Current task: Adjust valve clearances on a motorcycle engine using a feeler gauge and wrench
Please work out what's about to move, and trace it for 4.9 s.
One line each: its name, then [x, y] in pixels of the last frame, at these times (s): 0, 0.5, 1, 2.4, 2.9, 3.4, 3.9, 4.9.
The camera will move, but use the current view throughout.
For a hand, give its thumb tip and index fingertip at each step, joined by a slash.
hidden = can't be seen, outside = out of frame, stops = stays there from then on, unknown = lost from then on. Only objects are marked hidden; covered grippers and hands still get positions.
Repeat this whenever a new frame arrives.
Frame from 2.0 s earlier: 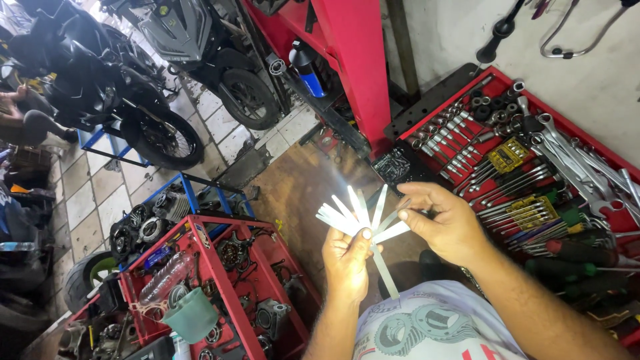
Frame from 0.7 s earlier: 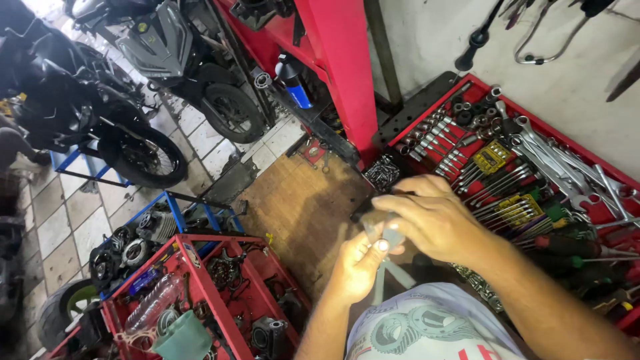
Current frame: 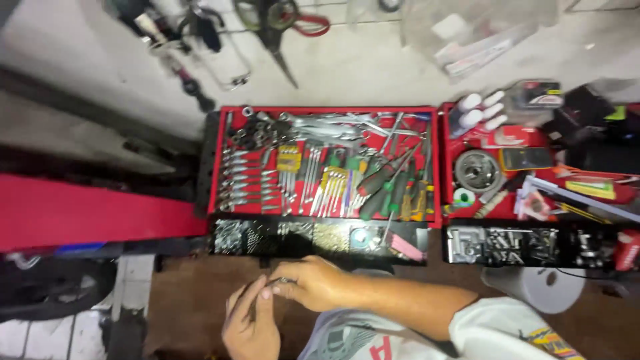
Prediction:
steel feeler gauge set: [274, 283] [314, 231] [419, 98] [413, 80] hidden hidden hidden outside
chrome offset ring wrench: hidden hidden hidden hidden [342, 112] [384, 232] outside outside
small T-handle tappet adjusting tool: hidden hidden hidden [425, 88] hidden hidden hidden outside
left hand: [266, 289]/[262, 277] [301, 242]/[293, 236] [289, 260]/[285, 256] [297, 286]/[290, 283] [320, 311]/[311, 310] [369, 338]/[361, 338] outside outside
right hand: [272, 292]/[269, 282] [329, 221]/[329, 225] [413, 115]/[422, 107] [412, 90]/[413, 87] [328, 104]/[329, 99] [289, 122]/[287, 118] outside outside

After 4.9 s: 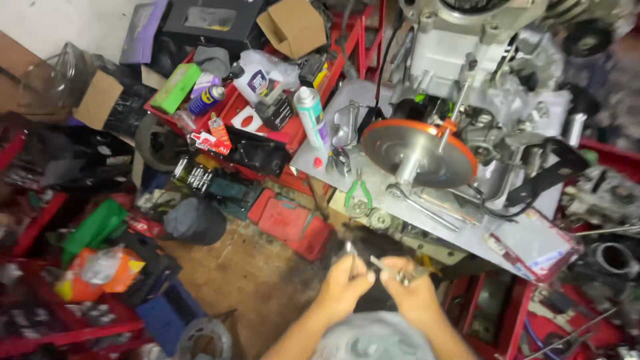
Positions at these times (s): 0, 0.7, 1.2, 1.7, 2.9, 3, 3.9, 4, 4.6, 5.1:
steel feeler gauge set: [402, 274] [373, 228] [357, 203] [368, 171] [504, 164] [552, 109] outside outside outside outside
chrome offset ring wrench: [351, 260] [329, 163] [335, 164] [356, 153] hidden hidden outside outside outside outside
left hand: [370, 276]/[356, 282] [332, 161]/[326, 168] [332, 165]/[320, 156] [351, 155]/[364, 156] outside/[397, 19] unknown
right hand: [383, 274]/[382, 267] [373, 194]/[370, 192] [354, 194]/[373, 184] [363, 173]/[376, 162] [508, 188]/[541, 164] [532, 137]/[567, 106] outside outside outside outside

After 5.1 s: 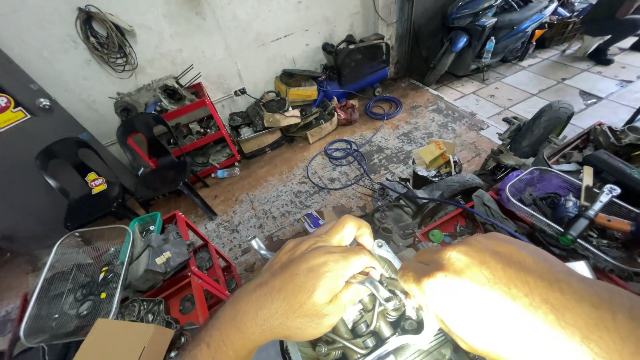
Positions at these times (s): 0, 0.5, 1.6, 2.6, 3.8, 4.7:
steel feeler gauge set: [580, 269] [574, 266] hidden [447, 284] [379, 290] [375, 294]
chrome offset ring wrench: [324, 272] [327, 272] [323, 266] [318, 257] [298, 247] [301, 245]
left hand: [360, 281]/[362, 283] [362, 284]/[366, 277] [363, 273]/[357, 273] [359, 272]/[369, 272] [340, 266]/[340, 266] [343, 268]/[338, 264]
right hand: [433, 310]/[436, 305] [440, 308]/[442, 317] [432, 292]/[444, 301] [480, 314]/[448, 307] [382, 300]/[403, 312] [379, 306]/[398, 322]

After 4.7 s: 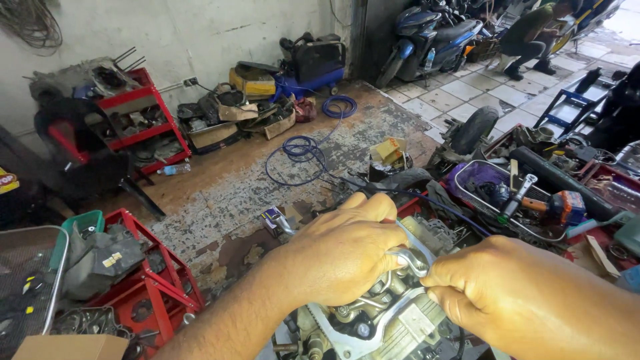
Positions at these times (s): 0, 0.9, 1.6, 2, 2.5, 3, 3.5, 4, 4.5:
steel feeler gauge set: [424, 284] [472, 349] outside stops
chrome offset ring wrench: [348, 241] [347, 232] outside outside outside outside outside outside outside
left hand: [399, 262]/[388, 258] [394, 249]/[388, 250] [410, 234]/[409, 234] unknown
right hand: [434, 296]/[453, 309] [433, 298]/[416, 274] [514, 340]/[485, 263] outside outside outside outside outside outside

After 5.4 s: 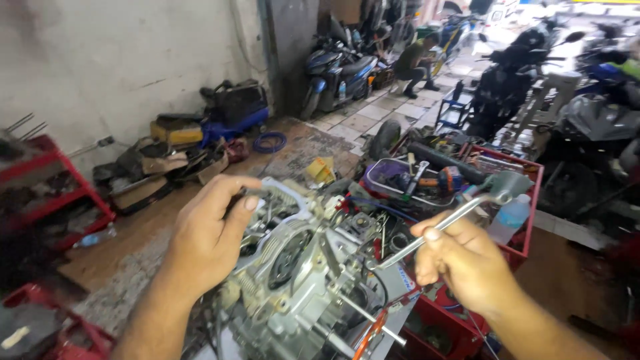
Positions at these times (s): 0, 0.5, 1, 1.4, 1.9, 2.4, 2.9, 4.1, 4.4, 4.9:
chrome offset ring wrench: [442, 227] [430, 197] [360, 184] [351, 192] [347, 190] [347, 190] [339, 210] [337, 170] [341, 184] [345, 194]
small T-handle tappet adjusting tool: [252, 192] [264, 188] [275, 185] [274, 185] [273, 186] [272, 187] [278, 179] [282, 175] [278, 178] [278, 178]
left hand: [251, 199]/[259, 188] [242, 190]/[249, 185] [272, 190]/[283, 188] [275, 196]/[269, 199] [273, 196]/[275, 189] [266, 189]/[265, 193] [270, 194]/[265, 204] [275, 187]/[271, 195] [267, 185]/[266, 193] [265, 184]/[275, 173]
right hand: [431, 233]/[417, 231] [407, 210]/[427, 234] [362, 194]/[334, 179] [360, 207]/[334, 180] [343, 200]/[330, 177] [350, 198]/[332, 168] [355, 271]/[317, 180] [332, 180]/[355, 171] [335, 200]/[366, 194] [347, 210]/[339, 179]

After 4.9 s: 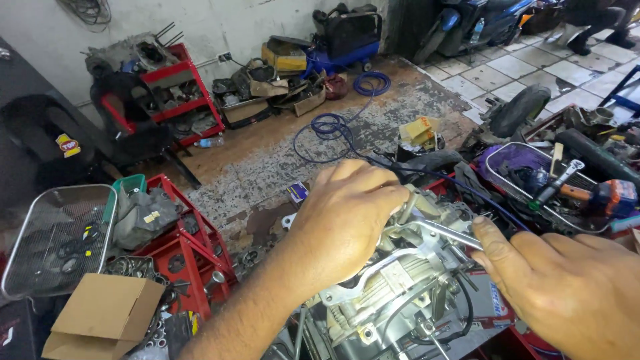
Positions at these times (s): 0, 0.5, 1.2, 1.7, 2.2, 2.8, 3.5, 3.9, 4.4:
chrome offset ring wrench: [482, 246] [477, 248] [478, 257] [448, 188] [579, 224] outside [490, 160] [480, 158] [426, 125]
small T-handle tappet adjusting tool: [407, 208] [403, 211] [407, 223] [399, 225] [383, 202] [364, 175] [396, 132] [401, 136] [409, 150]
left hand: [387, 211]/[404, 201] [377, 215]/[405, 200] [390, 233]/[393, 216] [373, 228]/[375, 232] [371, 246]/[356, 244] [368, 187]/[336, 178] [409, 137]/[389, 151] [394, 144]/[382, 154] [408, 159]/[391, 163]
right hand: [477, 266]/[481, 223] outside/[479, 216] [479, 352]/[478, 224] [435, 191]/[429, 175] [532, 219]/[507, 214] [589, 354]/[572, 343] [548, 178]/[507, 157] [528, 183]/[493, 142] [427, 121]/[432, 102]

